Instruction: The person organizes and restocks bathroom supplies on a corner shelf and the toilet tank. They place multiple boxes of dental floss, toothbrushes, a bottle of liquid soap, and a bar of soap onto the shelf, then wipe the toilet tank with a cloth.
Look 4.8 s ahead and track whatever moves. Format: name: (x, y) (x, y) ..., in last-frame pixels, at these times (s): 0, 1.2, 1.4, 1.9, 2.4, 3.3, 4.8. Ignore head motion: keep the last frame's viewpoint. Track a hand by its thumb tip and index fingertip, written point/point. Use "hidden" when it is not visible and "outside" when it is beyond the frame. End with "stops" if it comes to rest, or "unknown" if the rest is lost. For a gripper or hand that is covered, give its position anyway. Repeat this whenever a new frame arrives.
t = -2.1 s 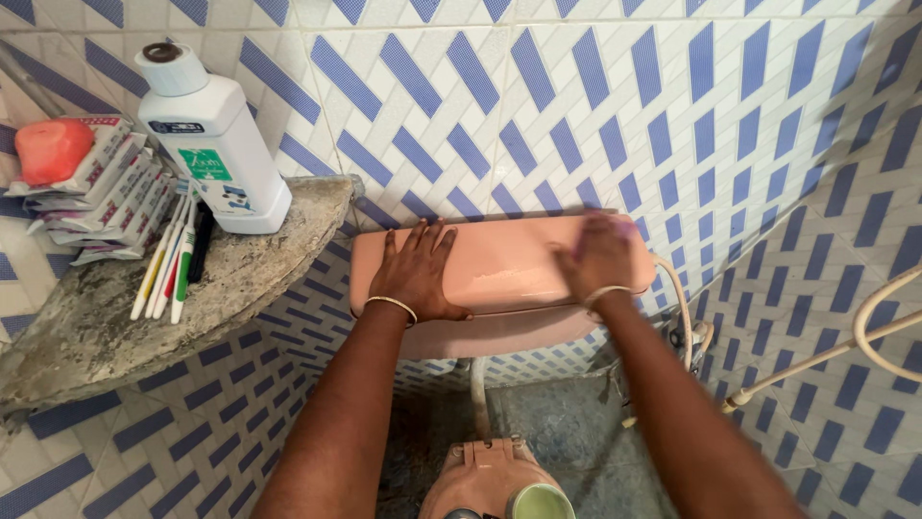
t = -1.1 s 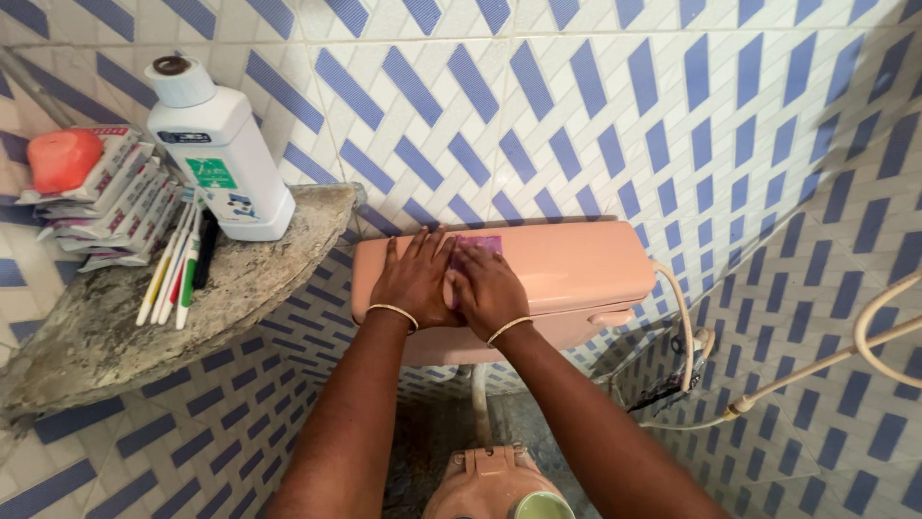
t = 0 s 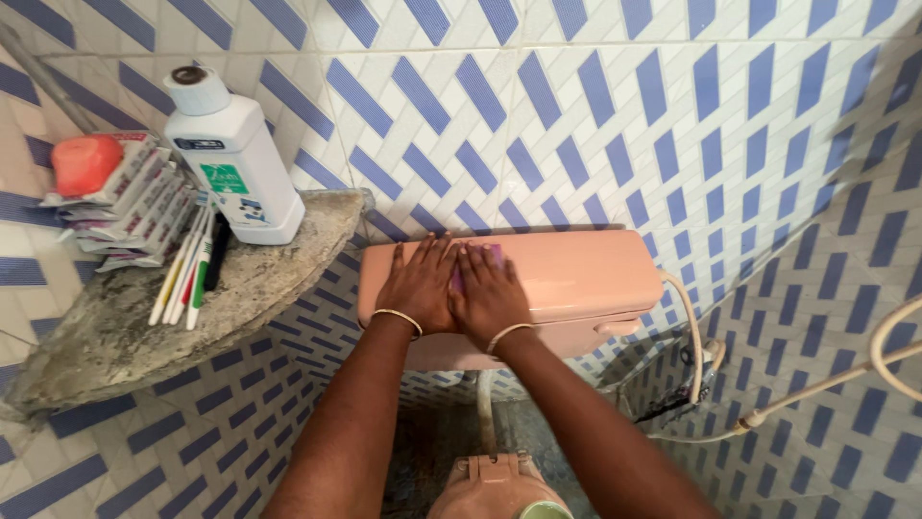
purple scrub pad: (477, 264) (631, 246) (554, 247) (623, 248) (485, 270) (564, 241) (473, 243)
left hand: (469, 317)/(457, 234) (474, 333)/(454, 239) (472, 331)/(453, 241) (473, 333)/(453, 239) (474, 328)/(455, 238) (473, 331)/(455, 240) (487, 298)/(450, 221)
right hand: (466, 283)/(472, 248) (622, 258)/(638, 232) (537, 262)/(545, 231) (605, 266)/(617, 239) (477, 294)/(480, 255) (531, 258)/(555, 221) (463, 262)/(471, 225)

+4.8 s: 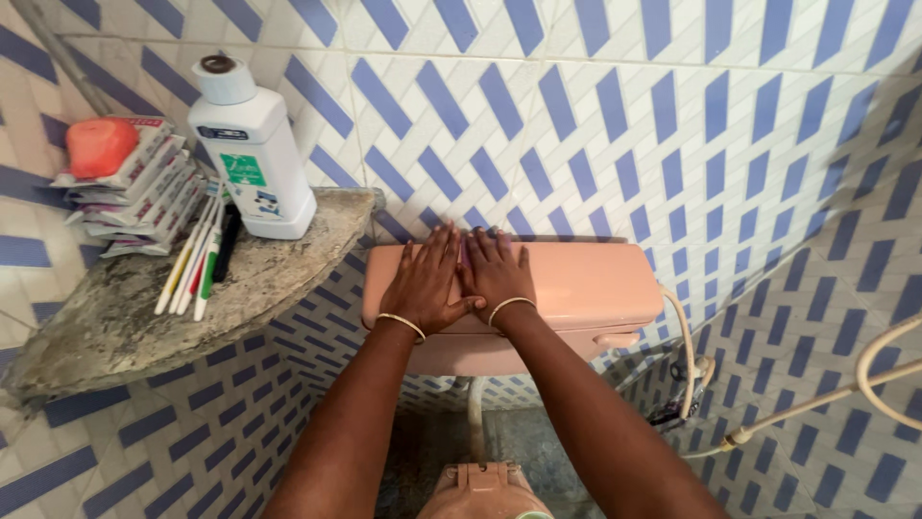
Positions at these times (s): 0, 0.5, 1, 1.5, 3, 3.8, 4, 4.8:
purple scrub pad: (475, 251) (537, 267) (604, 284) (420, 290) (448, 262) (456, 298) (457, 306) (462, 264)
left hand: (488, 305)/(454, 227) (439, 257)/(400, 206) (412, 226)/(422, 219) (427, 203)/(431, 230) (435, 241)/(430, 221) (463, 258)/(437, 234) (453, 283)/(439, 232) (447, 321)/(444, 234)
right hand: (465, 268)/(474, 233) (420, 317)/(407, 276) (571, 318)/(576, 265) (414, 331)/(394, 296) (400, 300)/(433, 253) (382, 352)/(352, 323) (474, 350)/(438, 334) (413, 308)/(449, 245)

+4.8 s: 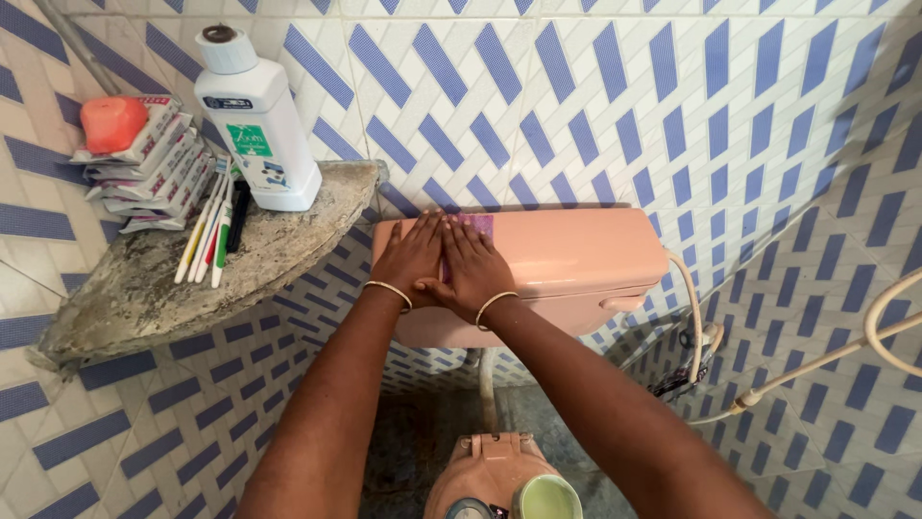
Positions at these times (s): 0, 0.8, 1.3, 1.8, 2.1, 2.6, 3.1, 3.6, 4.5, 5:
purple scrub pad: (468, 238) (492, 226) (591, 215) (499, 250) (550, 229) (519, 251) (569, 222) (473, 242) (475, 242) (634, 232)
left hand: (456, 295)/(449, 209) (468, 308)/(448, 218) (466, 311)/(444, 217) (463, 305)/(446, 220) (463, 310)/(444, 223) (468, 310)/(447, 222) (468, 316)/(446, 221) (466, 301)/(449, 219) (454, 281)/(453, 210) (467, 314)/(450, 223)
right hand: (422, 283)/(454, 220) (454, 269)/(485, 215) (546, 223)/(573, 216) (459, 297)/(490, 239) (501, 267)/(531, 218) (480, 292)/(510, 245) (549, 235)/(556, 207) (459, 268)/(470, 231) (448, 268)/(460, 230) (614, 238)/(634, 214)

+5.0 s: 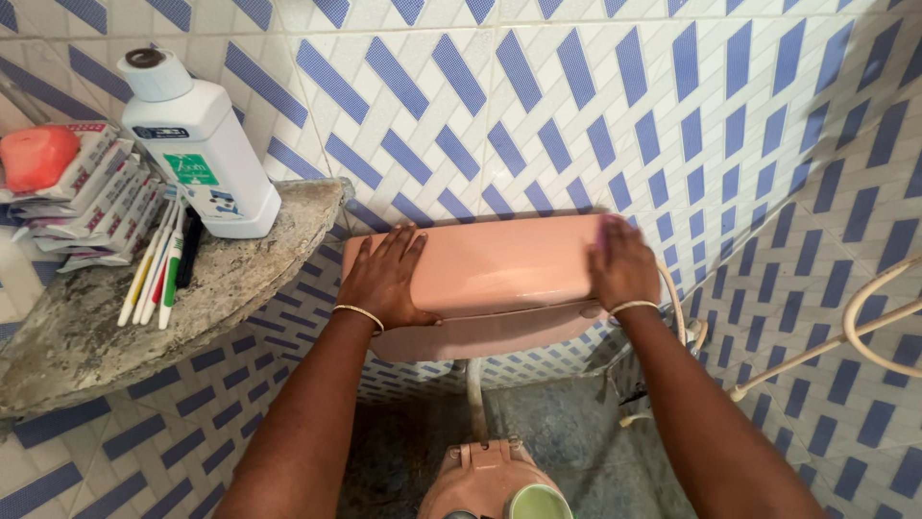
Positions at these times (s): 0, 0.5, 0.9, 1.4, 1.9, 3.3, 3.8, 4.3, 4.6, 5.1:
purple scrub pad: (611, 235) (520, 311) (472, 269) (457, 245) (547, 229) (565, 229) (513, 233) (550, 231) (444, 246) (610, 230)
left hand: (442, 328)/(421, 233) (442, 327)/(422, 234) (441, 327)/(420, 235) (436, 322)/(418, 236) (437, 330)/(416, 236) (439, 329)/(417, 236) (434, 327)/(409, 234) (435, 329)/(413, 235) (429, 312)/(415, 231) (436, 330)/(417, 234)
right hand: (591, 243)/(610, 216) (475, 327)/(530, 308) (465, 284)/(487, 249) (424, 291)/(444, 242) (503, 264)/(532, 213) (509, 260)/(550, 217) (464, 273)/(498, 220) (495, 261)/(534, 217) (396, 284)/(427, 235) (556, 247)/(595, 214)

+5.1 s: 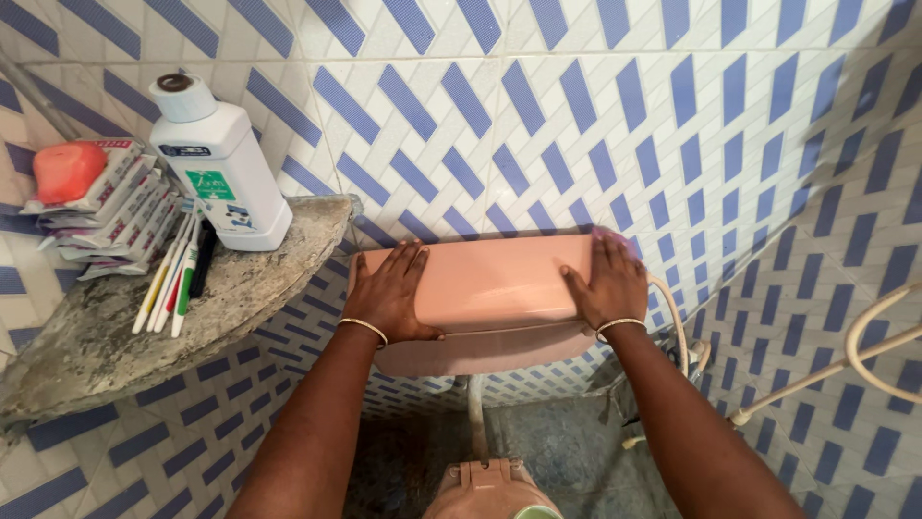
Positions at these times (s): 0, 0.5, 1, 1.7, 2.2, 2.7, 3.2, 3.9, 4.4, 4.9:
purple scrub pad: (612, 247) (533, 272) (508, 252) (611, 252) (461, 260) (627, 263) (625, 326) (607, 329) (458, 353) (586, 347)
left hand: (440, 344)/(422, 249) (442, 344)/(423, 248) (436, 282)/(406, 229) (453, 301)/(422, 240) (448, 320)/(430, 244) (452, 327)/(432, 249) stops
right hand: (559, 263)/(597, 230) (509, 308)/(529, 264) (463, 277)/(495, 239) (567, 276)/(593, 237) (425, 307)/(446, 250) (610, 258)/(623, 247) (606, 328)/(627, 323) (625, 327)/(632, 320) (476, 356)/(488, 342) (622, 355)/(581, 325)

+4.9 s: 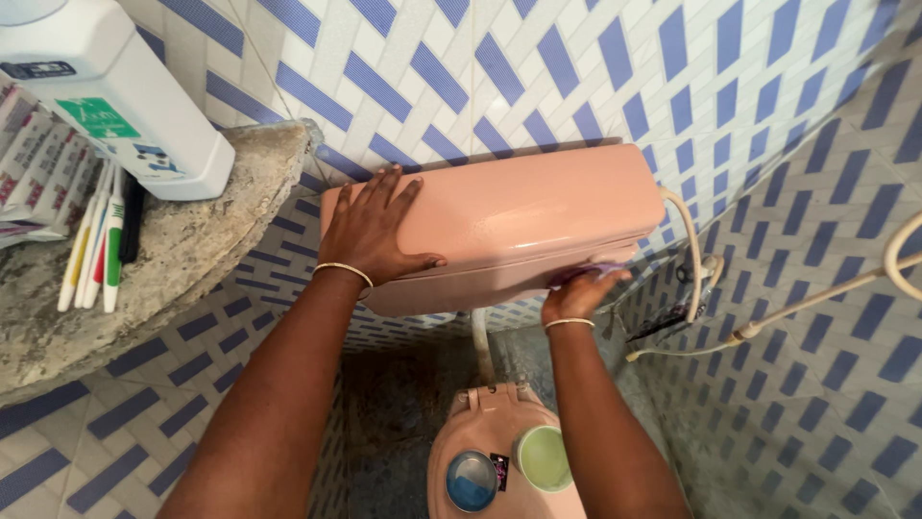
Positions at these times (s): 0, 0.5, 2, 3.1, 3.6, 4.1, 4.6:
purple scrub pad: (591, 272) (574, 269) (448, 306) (552, 466) (549, 459) (446, 219) (516, 198)
left hand: (445, 268)/(415, 180) (444, 269)/(415, 178) (442, 272)/(413, 181) (440, 277)/(406, 263) (424, 248)/(406, 208) (416, 227)/(394, 177) (424, 233)/(395, 188)
right hand: (630, 279)/(586, 249) (620, 283)/(577, 256) (486, 266)/(442, 250) (550, 459)/(550, 456) (551, 455)/(551, 440) (450, 257)/(446, 225) (476, 243)/(504, 192)

